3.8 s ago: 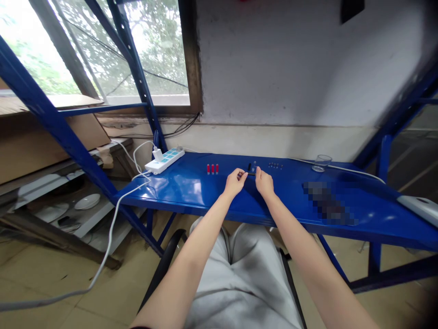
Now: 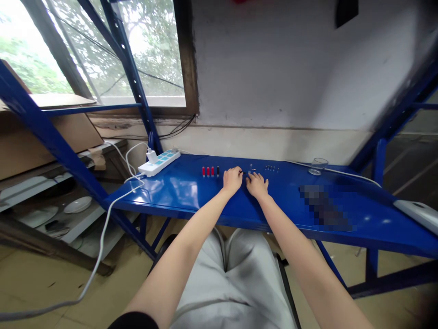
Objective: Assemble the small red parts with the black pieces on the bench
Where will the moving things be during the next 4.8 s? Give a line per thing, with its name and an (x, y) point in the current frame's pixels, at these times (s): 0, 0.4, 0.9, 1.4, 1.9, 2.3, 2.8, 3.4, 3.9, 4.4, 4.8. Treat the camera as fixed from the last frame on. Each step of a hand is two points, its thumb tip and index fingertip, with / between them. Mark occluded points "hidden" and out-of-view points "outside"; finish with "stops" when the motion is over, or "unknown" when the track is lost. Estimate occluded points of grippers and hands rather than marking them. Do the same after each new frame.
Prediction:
small black cylindrical piece: (242, 173) (236, 174) (233, 174) (233, 175) (239, 176) (240, 177) (241, 176) (244, 178) (245, 165) (225, 170) (223, 171)
left hand: (241, 173)/(243, 173) (235, 176)/(234, 174) (234, 176)/(234, 174) (235, 176)/(235, 175) (236, 177)/(236, 176) (236, 178)/(237, 176) (238, 178)/(238, 176) (242, 179)/(242, 177) (243, 163)/(245, 162) (220, 167)/(226, 170) (220, 168)/(224, 170)
right hand: (248, 178)/(248, 174) (244, 175)/(246, 172) (243, 174)/(246, 171) (256, 171)/(256, 168) (257, 166)/(255, 171) (257, 166)/(255, 171) (258, 164)/(256, 172) (249, 168)/(250, 175) stops

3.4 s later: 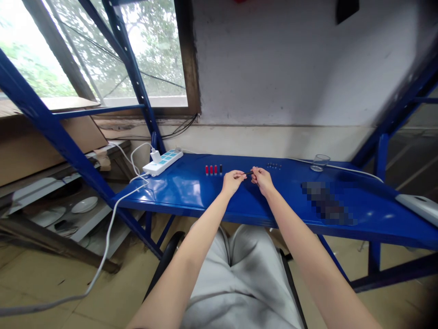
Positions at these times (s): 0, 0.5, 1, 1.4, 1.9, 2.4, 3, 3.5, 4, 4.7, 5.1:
small black cylindrical piece: (247, 175) (248, 163) (228, 168) stops
left hand: (246, 176)/(245, 174) (246, 160)/(248, 160) (223, 165)/(229, 167) (223, 166)/(227, 167) (223, 165)/(227, 166) (226, 166)/(229, 164) (225, 170)/(228, 176) (226, 171)/(228, 177) (222, 169)/(225, 174) (212, 167)/(217, 171) (213, 167)/(218, 172)
right hand: (252, 165)/(253, 172) (255, 163)/(252, 170) (254, 165)/(253, 171) (254, 165)/(253, 171) (254, 165)/(253, 171) (255, 165)/(253, 171) (257, 165)/(255, 171) (256, 165)/(255, 172) (251, 169)/(250, 171) (226, 176)/(227, 173) (225, 175)/(226, 174)

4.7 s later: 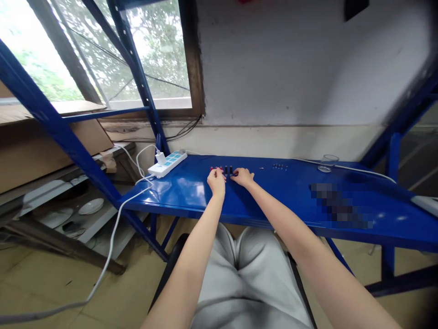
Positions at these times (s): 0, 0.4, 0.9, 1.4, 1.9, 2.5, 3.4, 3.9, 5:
small black cylindrical piece: (231, 171) (231, 170) (233, 170) (252, 169) (245, 177) (245, 175) (244, 176) (243, 176) (240, 177)
left hand: (218, 168)/(223, 173) (219, 169)/(223, 173) (221, 169)/(225, 173) (236, 171)/(235, 169) (240, 179)/(242, 175) (241, 177)/(241, 177) (240, 175)/(242, 178) (236, 172)/(239, 182) (240, 173)/(239, 179)
right hand: (231, 178)/(233, 174) (231, 176)/(232, 175) (232, 175)/(233, 175) (250, 175)/(250, 175) (248, 180)/(247, 179) (255, 171)/(249, 168) (250, 170)/(247, 179) (249, 170)/(247, 180) (242, 177)/(244, 180)

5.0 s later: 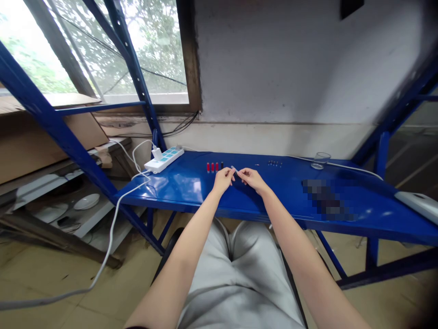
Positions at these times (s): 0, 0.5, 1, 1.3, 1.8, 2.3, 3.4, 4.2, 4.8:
small black cylindrical piece: (235, 173) (235, 176) (236, 176) (245, 166) (252, 164) (251, 164) hidden (250, 164) (250, 164)
small silvery insert: (234, 168) (236, 169) (240, 170) hidden hidden hidden hidden (257, 161) (257, 161)
left hand: (235, 169)/(234, 175) (234, 169)/(236, 175) (236, 172)/(238, 174) (230, 166)/(234, 171) (233, 168)/(236, 176) (233, 169)/(236, 177) (212, 162)/(219, 169) stops
right hand: (237, 172)/(239, 176) (237, 175)/(237, 178) (235, 178)/(239, 180) (243, 166)/(247, 170) (252, 166)/(253, 166) (251, 167)/(252, 166) (242, 169)/(239, 165) (221, 173)/(222, 167) (221, 171)/(221, 167)

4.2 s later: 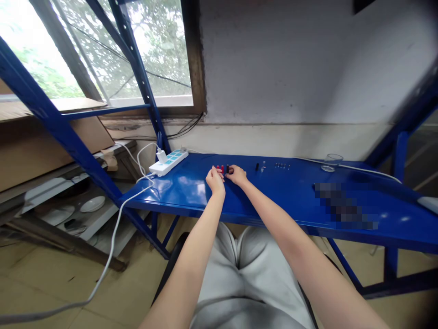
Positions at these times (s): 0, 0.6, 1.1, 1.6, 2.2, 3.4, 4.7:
small black cylindrical piece: (227, 169) (227, 170) (234, 163) (240, 171) (246, 172) stops
left hand: (213, 167)/(220, 172) (215, 166)/(223, 172) (225, 165)/(229, 169) (240, 173)/(240, 169) (243, 174)/(242, 170) (239, 173)/(241, 172) (239, 172)/(239, 171)
right hand: (226, 175)/(227, 170) (227, 174)/(227, 170) (234, 168)/(232, 165) (250, 171)/(241, 166) (253, 171)/(246, 164) (251, 169)/(249, 178) (249, 170)/(249, 177)

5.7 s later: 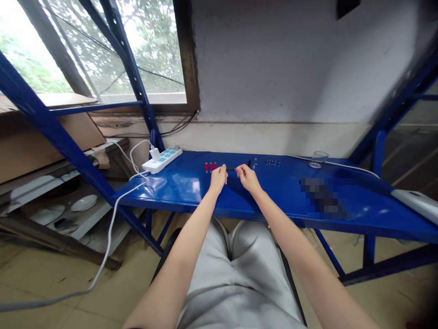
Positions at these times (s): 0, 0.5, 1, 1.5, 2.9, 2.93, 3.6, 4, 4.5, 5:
small black cylindrical piece: (229, 170) (234, 170) (232, 170) (234, 169) (252, 167) stops
left hand: (225, 164)/(226, 175) (230, 169)/(232, 170) (226, 166)/(227, 174) (234, 169)/(232, 175) (232, 172)/(233, 177) (232, 172)/(233, 177) (232, 172)/(233, 177) (232, 172)/(233, 177) (232, 173)/(233, 177) (220, 165)/(223, 169)
right hand: (238, 168)/(237, 173) (241, 167)/(239, 170) (240, 167)/(239, 176) (238, 168)/(238, 170) (251, 170)/(252, 171) (251, 170)/(252, 170) (249, 168)/(251, 168) (250, 168)/(251, 168) (254, 170)/(255, 170) (252, 170)/(255, 170)

